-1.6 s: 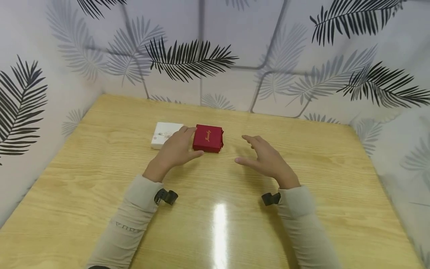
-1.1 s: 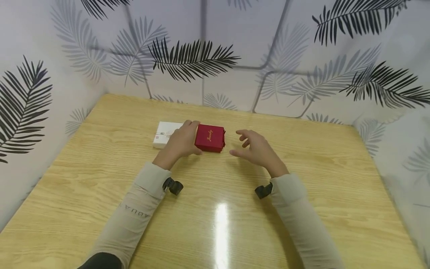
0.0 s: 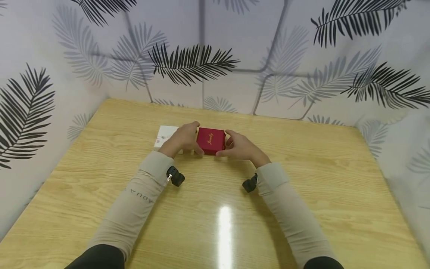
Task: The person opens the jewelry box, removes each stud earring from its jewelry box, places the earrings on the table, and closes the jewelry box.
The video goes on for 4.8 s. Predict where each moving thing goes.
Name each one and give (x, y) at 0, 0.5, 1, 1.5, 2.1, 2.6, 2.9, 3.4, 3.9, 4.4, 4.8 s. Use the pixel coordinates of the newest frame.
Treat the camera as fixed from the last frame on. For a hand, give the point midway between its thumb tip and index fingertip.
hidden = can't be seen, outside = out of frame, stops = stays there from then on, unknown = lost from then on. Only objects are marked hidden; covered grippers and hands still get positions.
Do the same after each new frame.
red jewelry box lid with gold lettering: (211, 139) (212, 141) (214, 150) (216, 161) (221, 172) (223, 175) (224, 169) stops
red jewelry box base with black insert: (210, 152) (211, 154) (213, 164) (215, 176) (220, 187) (222, 191) (222, 185) (218, 184) stops
left hand: (204, 138) (205, 141) (206, 150) (207, 160) (210, 172) (212, 174) (213, 170) stops
right hand: (222, 141) (222, 142) (225, 149) (227, 159) (232, 170) (234, 172) (235, 169) (222, 166) stops

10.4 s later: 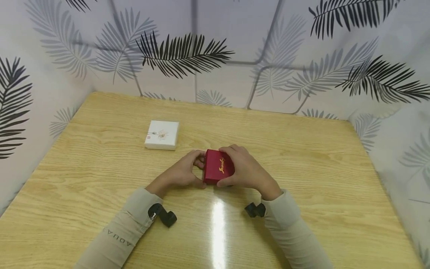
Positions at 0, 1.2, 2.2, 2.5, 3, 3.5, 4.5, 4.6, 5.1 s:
red jewelry box lid with gold lettering: (220, 164) (224, 161) (230, 155) (232, 154) (234, 152) (236, 151) (244, 143) (245, 142) (255, 137)
red jewelry box base with black insert: (213, 182) (217, 182) (219, 174) stops
right hand: (219, 164) (222, 161) (229, 154) (230, 153) (231, 151) (234, 150) (241, 143) (243, 142) (252, 137)

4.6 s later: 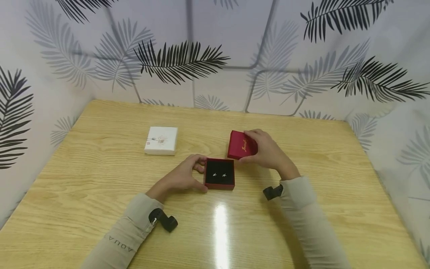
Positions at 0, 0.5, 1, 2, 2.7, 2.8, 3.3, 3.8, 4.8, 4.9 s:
red jewelry box lid with gold lettering: (243, 145) (253, 139) stops
right hand: (241, 145) (250, 139) (253, 137) (253, 138) (252, 140) (252, 140) (253, 136) (245, 145) (229, 165) (228, 167)

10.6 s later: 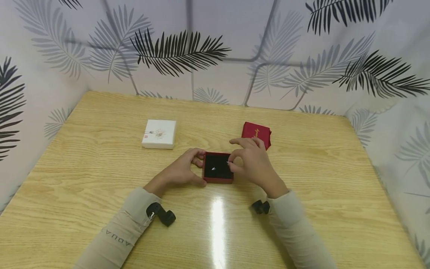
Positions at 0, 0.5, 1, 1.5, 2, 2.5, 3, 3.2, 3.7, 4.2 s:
silver star stud earring: (228, 163) (240, 156) (244, 157) (242, 157) (243, 158) (243, 157) (242, 158) (241, 159) (236, 161) (235, 163)
right hand: (230, 161) (240, 156) (245, 155) (243, 155) (245, 154) (246, 152) (246, 153) (247, 153) (238, 156) (236, 157)

